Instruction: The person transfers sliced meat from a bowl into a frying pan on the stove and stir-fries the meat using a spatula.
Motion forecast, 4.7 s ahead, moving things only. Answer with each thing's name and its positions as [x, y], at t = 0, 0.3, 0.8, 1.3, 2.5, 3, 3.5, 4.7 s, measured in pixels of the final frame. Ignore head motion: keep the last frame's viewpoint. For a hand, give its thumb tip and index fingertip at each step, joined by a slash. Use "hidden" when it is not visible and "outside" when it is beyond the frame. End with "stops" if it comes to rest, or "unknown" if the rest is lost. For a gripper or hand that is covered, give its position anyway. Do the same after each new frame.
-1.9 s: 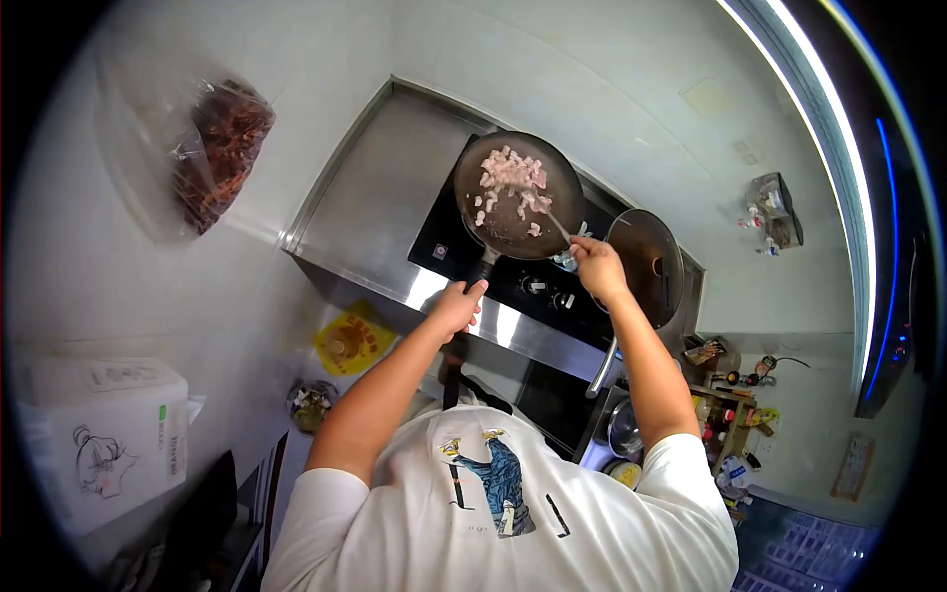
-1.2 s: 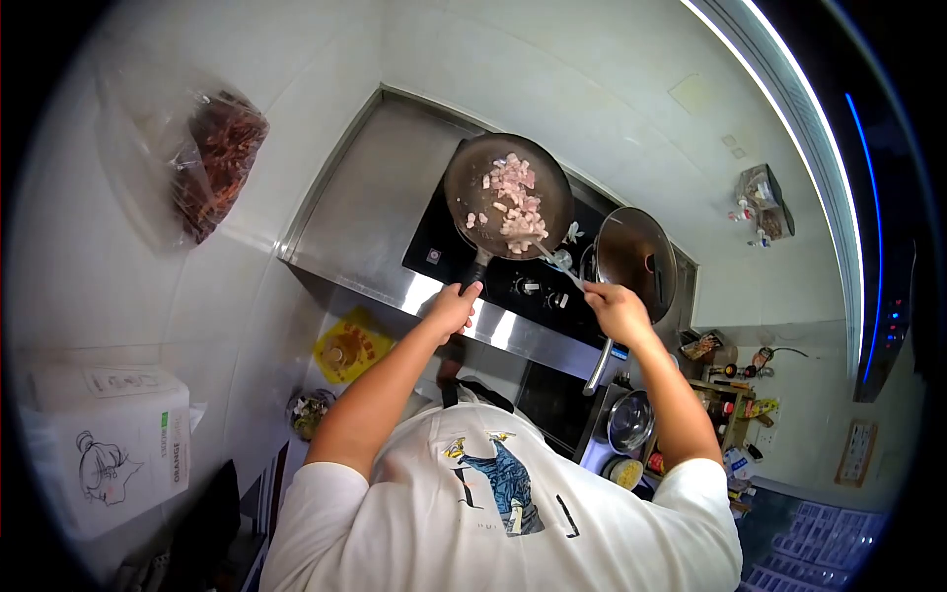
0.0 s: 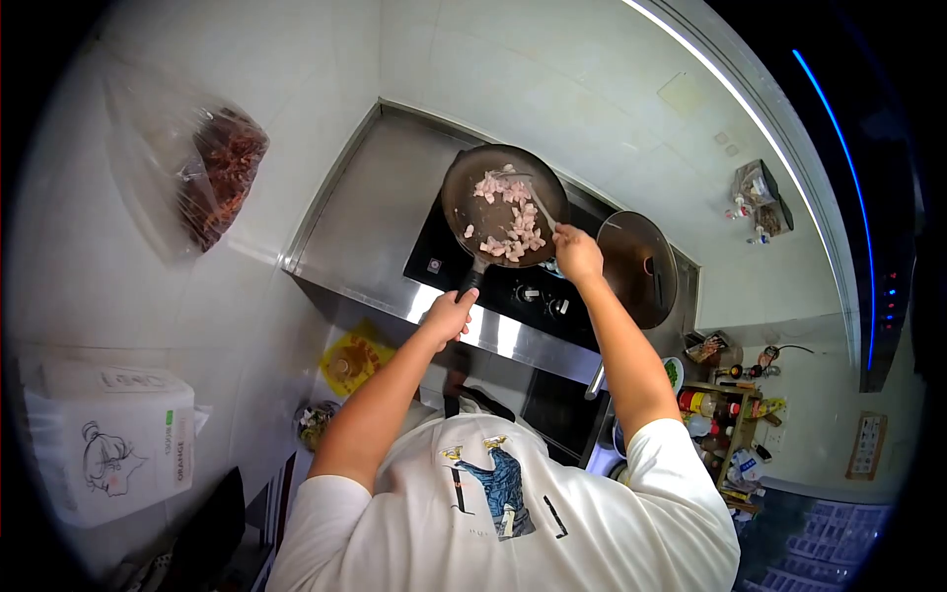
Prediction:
metal spatula: [537, 203] [545, 247] [545, 206] [532, 210] [550, 250] [532, 202] [558, 239] [539, 200]
sliced meat pieces: [511, 216] [502, 229] [496, 200] [496, 213] [498, 209] [501, 204] [514, 215] [494, 210]
right hand: [557, 233]/[558, 227] [593, 288]/[591, 278] [561, 236]/[560, 231] [542, 227]/[541, 225] [589, 280]/[586, 273] [548, 233]/[550, 228] [609, 271]/[606, 263] [558, 220]/[557, 213]

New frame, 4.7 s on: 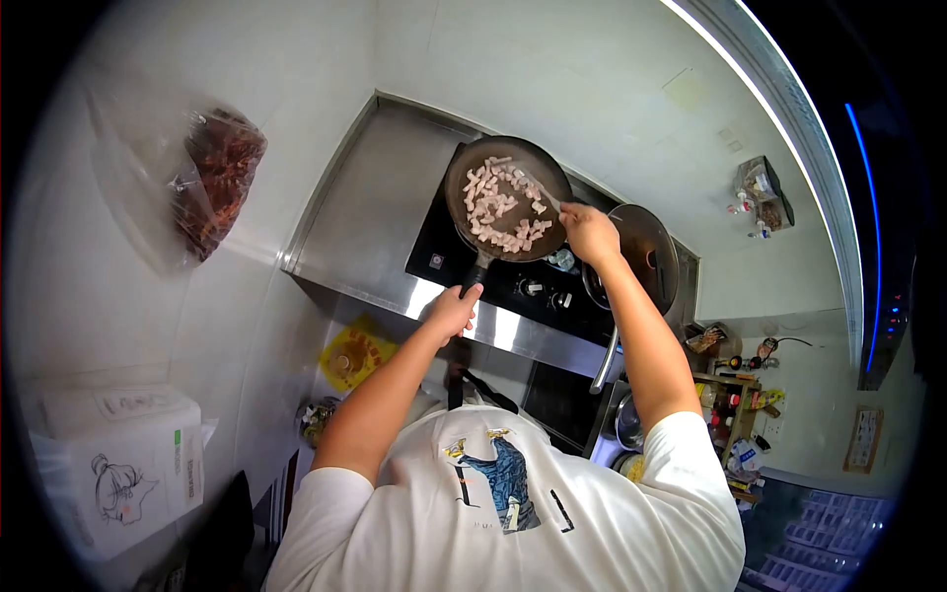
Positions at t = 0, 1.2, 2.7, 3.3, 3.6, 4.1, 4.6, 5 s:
metal spatula: [545, 195] [541, 236] [528, 204] [562, 241] [540, 212] [550, 242] [543, 200] [555, 244]
sliced meat pieces: [499, 206] [501, 224] [503, 192] [517, 205] [508, 184] [506, 211] [503, 202] [522, 213]
right hand: [563, 216]/[562, 208] [573, 269]/[571, 260] [539, 220]/[537, 217] [617, 280]/[613, 265] [569, 249]/[567, 241] [582, 275]/[583, 268] [560, 229]/[557, 224] [607, 279]/[602, 271]

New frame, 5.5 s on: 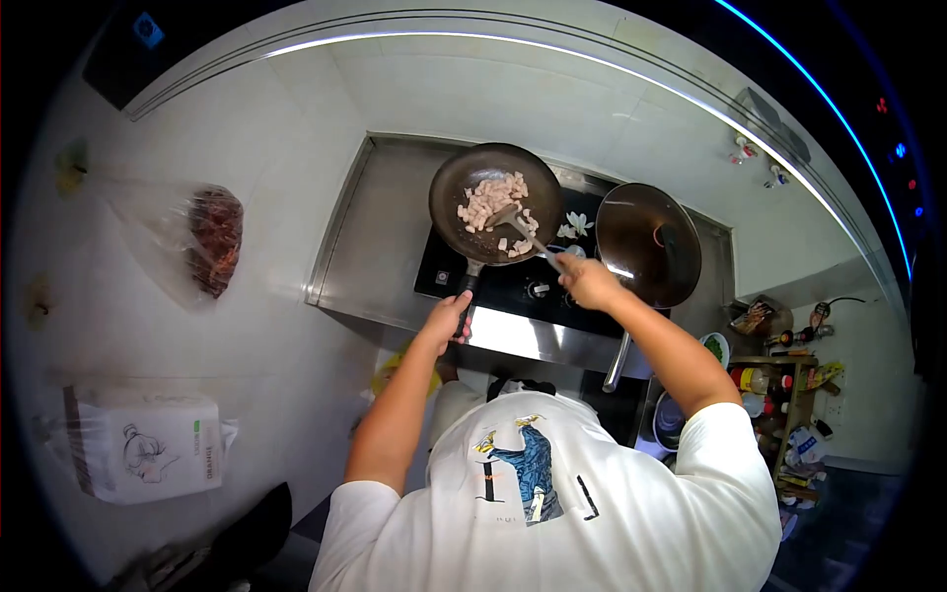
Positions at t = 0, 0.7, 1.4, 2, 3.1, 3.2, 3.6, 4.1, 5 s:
white towel with blue stripes: hidden hidden hidden hidden [224, 532] [224, 532] [224, 532] [147, 532] outside
left hand: [470, 292]/[468, 309] [471, 297]/[470, 312] [471, 298]/[470, 311] [422, 341]/[436, 360] [413, 581]/[423, 583] [409, 574]/[419, 575] [337, 571]/[342, 566] [226, 579]/[227, 578] outside
right hand: [563, 278]/[559, 258] [575, 132]/[592, 153] [573, 106]/[592, 123] [437, 248]/[442, 253] [294, 501]/[299, 495] [293, 502]/[297, 497] [248, 581]/[242, 567] [244, 567]/[244, 567] [405, 516]/[415, 511]

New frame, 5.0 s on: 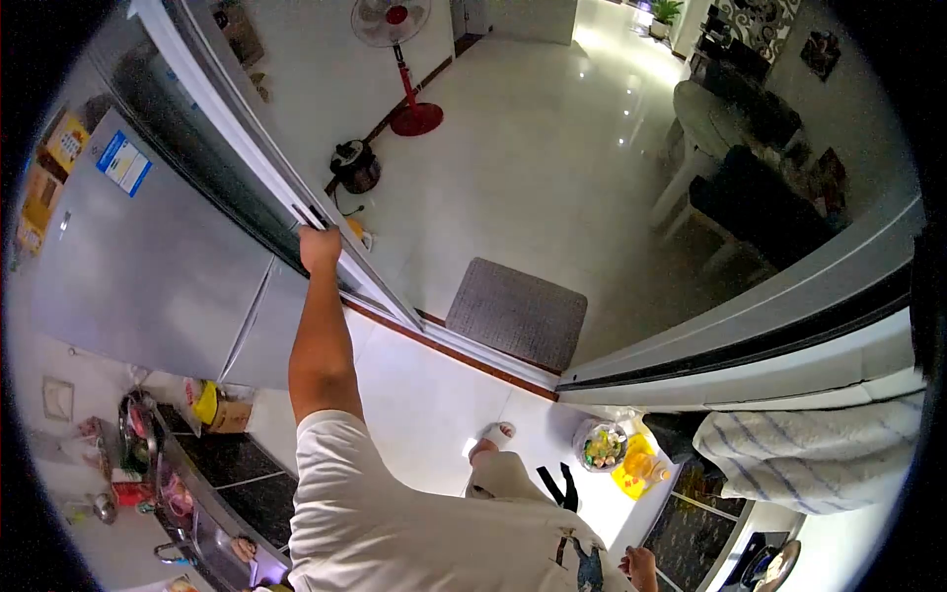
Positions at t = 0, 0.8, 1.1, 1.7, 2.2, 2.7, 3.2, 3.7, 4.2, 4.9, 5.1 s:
metal spatula: outside outside outside outside outside outside [765, 591] outside stops
sliding glass door: [281, 222] [373, 257] [435, 278] [503, 308] [554, 406] hidden hidden hidden hidden hidden hidden
left hand: [333, 225]/[314, 231] [432, 265]/[406, 265] [510, 293]/[480, 291] [560, 305]/[550, 301] [588, 361]/[591, 350] [741, 550]/[733, 542] [754, 579]/[744, 580] stops
right hand: [622, 548]/[621, 552] [610, 551]/[605, 556] [616, 572]/[608, 575] outside outside outside outside outside outside outside outside

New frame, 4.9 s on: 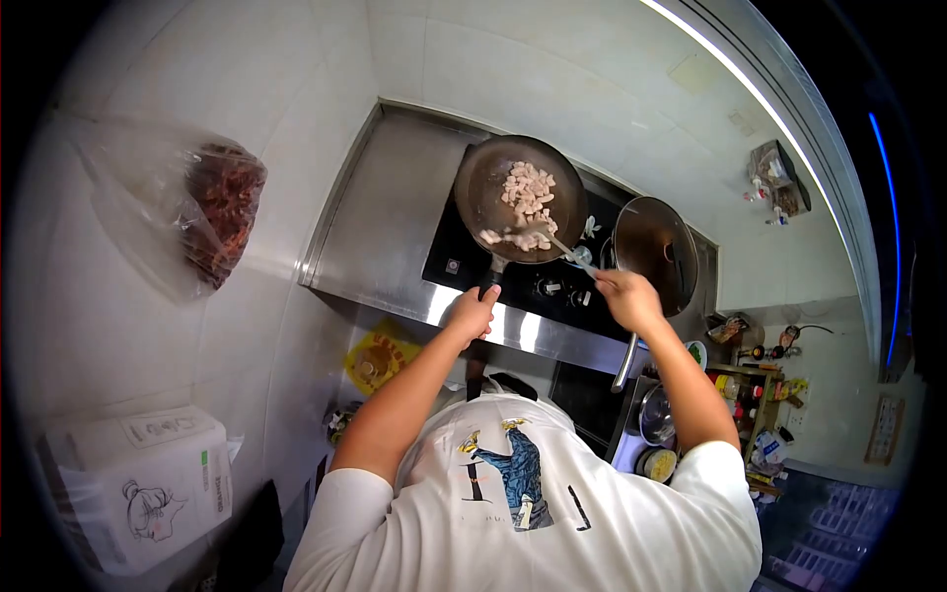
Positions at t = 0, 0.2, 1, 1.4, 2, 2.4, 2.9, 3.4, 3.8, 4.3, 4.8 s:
metal spatula: [561, 246] [559, 237] [528, 238] [529, 241] [532, 235] [537, 233] [550, 237] [513, 234] [527, 197] [520, 229] [541, 209]
right hand: [598, 284]/[596, 276] [590, 270]/[589, 263] [561, 267]/[557, 263] [556, 264]/[557, 263] [568, 262]/[565, 257] [575, 259]/[572, 254] [587, 256]/[584, 252] [554, 262]/[552, 254] [556, 228]/[555, 222] [555, 259]/[553, 253] [562, 236]/[562, 233]

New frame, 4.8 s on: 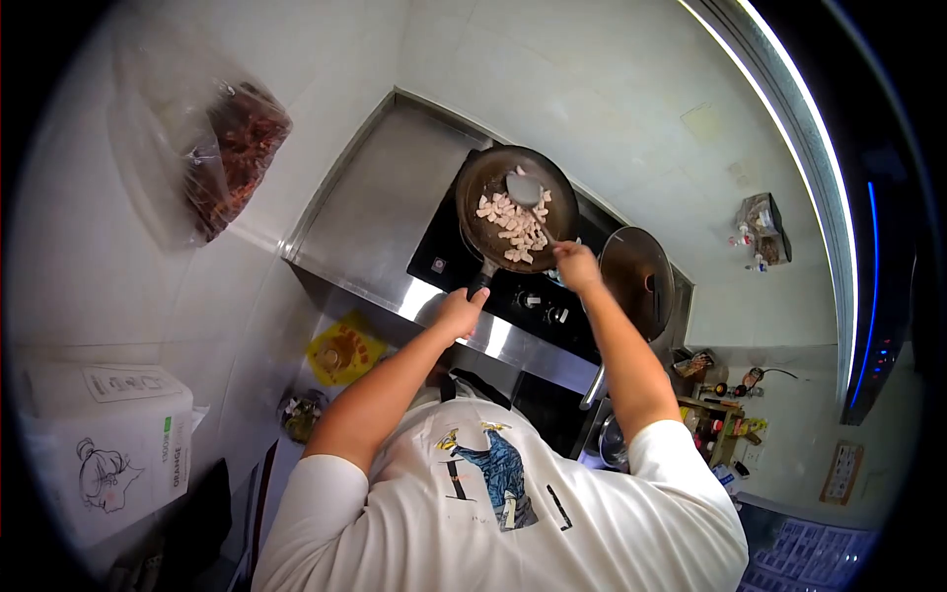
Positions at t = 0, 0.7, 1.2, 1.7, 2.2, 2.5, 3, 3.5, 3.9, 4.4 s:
metal spatula: [539, 222] [531, 235] [549, 242] [529, 256] [556, 262] [548, 211] [527, 246] [535, 248] [557, 230] [536, 228]
sliced meat pieces: [513, 222] [511, 215] [509, 208] [509, 204] [509, 211] [509, 198] [511, 202] [511, 204] [510, 210] [510, 214]
right hand: [553, 251]/[553, 248] [550, 265]/[549, 265] [569, 270]/[565, 270] [553, 283]/[551, 280] [599, 253]/[598, 252] [580, 224]/[578, 223] [557, 267]/[555, 267] [563, 275]/[561, 273] [580, 260]/[578, 260] [554, 255]/[551, 256]

